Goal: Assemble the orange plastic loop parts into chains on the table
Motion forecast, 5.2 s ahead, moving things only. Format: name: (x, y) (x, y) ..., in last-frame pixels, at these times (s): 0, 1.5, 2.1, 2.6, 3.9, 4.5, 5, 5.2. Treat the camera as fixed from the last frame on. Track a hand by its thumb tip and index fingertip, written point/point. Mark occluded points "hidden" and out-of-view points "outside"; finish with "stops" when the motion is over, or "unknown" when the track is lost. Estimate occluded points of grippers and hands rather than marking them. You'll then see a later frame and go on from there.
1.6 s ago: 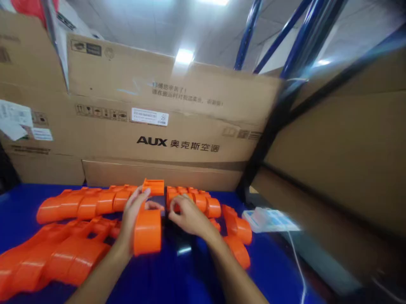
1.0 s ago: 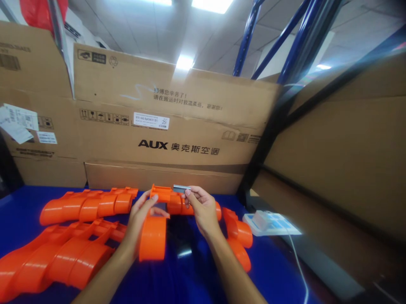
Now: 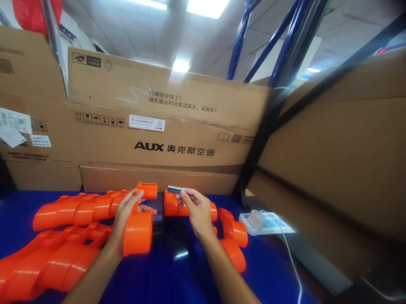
orange tape dispenser body: hidden (146, 233) (149, 232) (152, 229) (141, 227) (146, 230) (162, 242) (163, 233)
silver metal blade: (176, 189) (176, 194) (176, 194) (169, 190) (147, 184) (152, 187) (166, 198) (165, 192)
right hand: (182, 192)/(181, 191) (183, 196)/(182, 197) (182, 196)/(181, 196) (183, 196)/(180, 188) (176, 250)/(180, 239) (181, 218)/(184, 217) (177, 208)/(175, 209) (174, 203)/(171, 202)

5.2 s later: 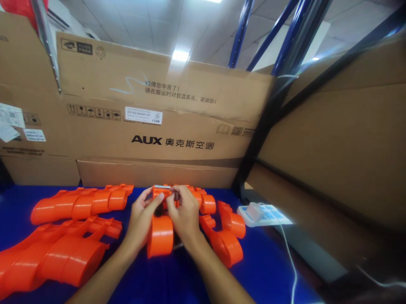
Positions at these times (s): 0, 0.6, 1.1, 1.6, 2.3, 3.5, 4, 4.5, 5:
orange tape dispenser body: (160, 227) (159, 231) (160, 231) (161, 236) (162, 239) (148, 229) (152, 233) (154, 237) (154, 237)
silver metal blade: (162, 187) (159, 188) (159, 189) (162, 191) (162, 193) (146, 184) (153, 189) stops
black plastic clip: (173, 196) (168, 213) (169, 210) (171, 193) (163, 198) (147, 189) (153, 194) stops
blue plastic side cover: hidden hidden hidden hidden hidden hidden hidden (178, 196) (170, 200)
left hand: (164, 197)/(161, 189) (161, 197)/(158, 188) (162, 198)/(158, 188) (165, 202)/(162, 191) (166, 205)/(164, 194) (153, 195)/(150, 191) (159, 199)/(155, 193) (163, 201)/(160, 195) (162, 201)/(159, 194)
right hand: (172, 197)/(169, 196) (159, 213)/(157, 210) (165, 210)/(164, 206) (180, 197)/(180, 188) (174, 202)/(168, 194) (183, 236)/(183, 224) (187, 214)/(188, 215) (178, 195)/(180, 196) (172, 202)/(172, 203)

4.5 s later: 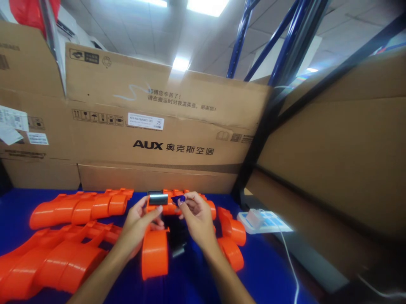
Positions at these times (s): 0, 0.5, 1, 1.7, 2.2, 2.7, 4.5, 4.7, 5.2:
orange tape dispenser body: (155, 241) (155, 241) (156, 243) (156, 246) (156, 247) (150, 259) hidden (151, 251) (152, 243)
black plastic clip: (158, 200) (157, 199) (159, 200) (161, 202) (161, 202) (164, 207) hidden hidden hidden
blue plastic side cover: (179, 200) (171, 205) (173, 210) (172, 211) (171, 212) (172, 213) hidden (154, 205) (151, 198)
blue plastic side cover: hidden hidden hidden hidden hidden hidden (172, 224) (180, 216) (171, 209)
right hand: (179, 200)/(181, 200) (173, 206)/(173, 207) (173, 210)/(173, 215) (172, 212)/(176, 220) (174, 216)/(174, 220) (180, 204)/(172, 192) (182, 214)/(180, 209) (185, 198)/(189, 197) (173, 201)/(172, 202)

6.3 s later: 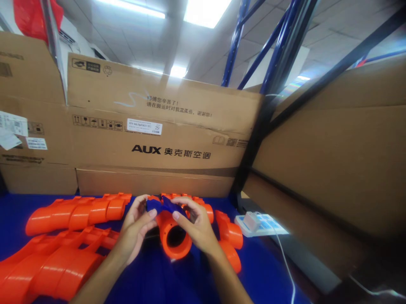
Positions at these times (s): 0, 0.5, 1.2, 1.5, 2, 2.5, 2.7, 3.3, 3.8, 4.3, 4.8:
orange tape dispenser body: (173, 231) (161, 218) (149, 212) (148, 212) (176, 208) (140, 192) (133, 193) (134, 208) stops
orange tape dispenser body: (168, 204) (168, 204) (168, 204) (168, 204) (168, 204) (168, 204) (168, 204) (168, 204) (164, 210) (161, 203) (146, 213)
blue plastic side cover: (174, 207) (171, 211) (165, 217) (165, 217) (192, 190) (158, 182) (146, 188) hidden hidden hidden hidden
left hand: (155, 208)/(152, 195) (150, 213)/(146, 191) (155, 208)/(144, 197) (154, 208)/(144, 198) (173, 228)/(171, 201) (139, 193)/(134, 189) (139, 194)/(127, 193) (144, 202)/(131, 203) (146, 200)/(142, 186) (156, 193)/(151, 180) (144, 196)/(147, 189)
right hand: (174, 213)/(173, 201) (168, 223)/(170, 198) (163, 229)/(166, 199) (163, 230)/(165, 200) unknown

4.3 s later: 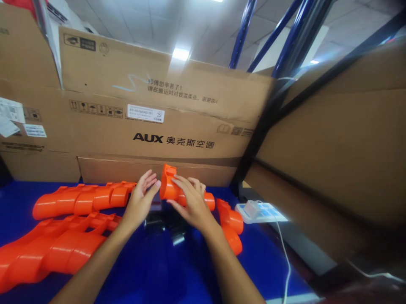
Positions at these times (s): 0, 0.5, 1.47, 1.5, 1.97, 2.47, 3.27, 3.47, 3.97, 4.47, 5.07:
orange tape dispenser body: (171, 186) (148, 199) (147, 206) (147, 206) (147, 206) (148, 206) (151, 209) (153, 210) (154, 212) (156, 220) (159, 221)
silver metal blade: hidden hidden hidden hidden hidden (181, 229) (180, 230) (181, 223) (183, 205) (185, 186) (185, 186)
left hand: (159, 181)/(154, 169) (147, 184)/(150, 178) (148, 185)/(151, 182) (148, 185)/(151, 182) (148, 185)/(151, 182) (149, 186)/(151, 181) (153, 188)/(153, 185) (155, 188)/(155, 185) (157, 189)/(155, 186) (160, 189)/(159, 189) (163, 190)/(162, 189)
right hand: (171, 200)/(173, 179) (179, 207)/(175, 205) (181, 229)/(179, 236) (181, 228)/(180, 235) (184, 235)/(179, 237) (189, 232)/(187, 231) (182, 232)/(186, 227) (183, 230)/(188, 224) (180, 228)/(184, 224) (189, 189)/(187, 186) (189, 188)/(187, 187)

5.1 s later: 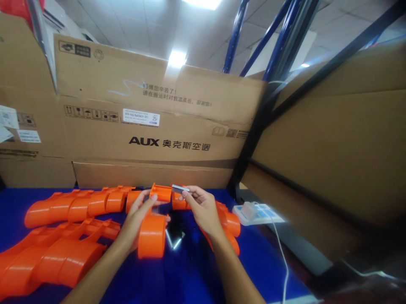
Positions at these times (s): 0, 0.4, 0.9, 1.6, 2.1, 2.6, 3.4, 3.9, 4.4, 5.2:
orange tape dispenser body: (153, 225) (154, 227) (153, 224) (146, 222) (149, 223) (151, 223) (158, 232) (156, 231) stops
silver metal blade: (181, 189) (180, 189) (170, 186) (153, 181) (156, 183) (157, 183) (164, 189) (160, 189) (155, 187) (156, 188)
black plastic clip: hidden hidden hidden hidden (182, 226) (183, 202) (167, 195) (160, 194) (155, 192) (156, 193)
left hand: (158, 194)/(158, 192) (160, 196)/(159, 194) (157, 194)/(158, 188) (150, 191)/(151, 188) (153, 192)/(153, 190) (154, 192)/(154, 190) (165, 202)/(164, 191) (163, 201)/(161, 191) (159, 198)/(155, 191) (160, 199)/(157, 191)
right hand: (184, 191)/(183, 191) (182, 193)/(180, 193) (180, 193)/(177, 185) (177, 211)/(174, 210) (184, 229)/(180, 224) (188, 204)/(188, 204) (175, 201)/(171, 191) (174, 201)/(168, 189) (170, 223)/(169, 220) (176, 197)/(180, 192)

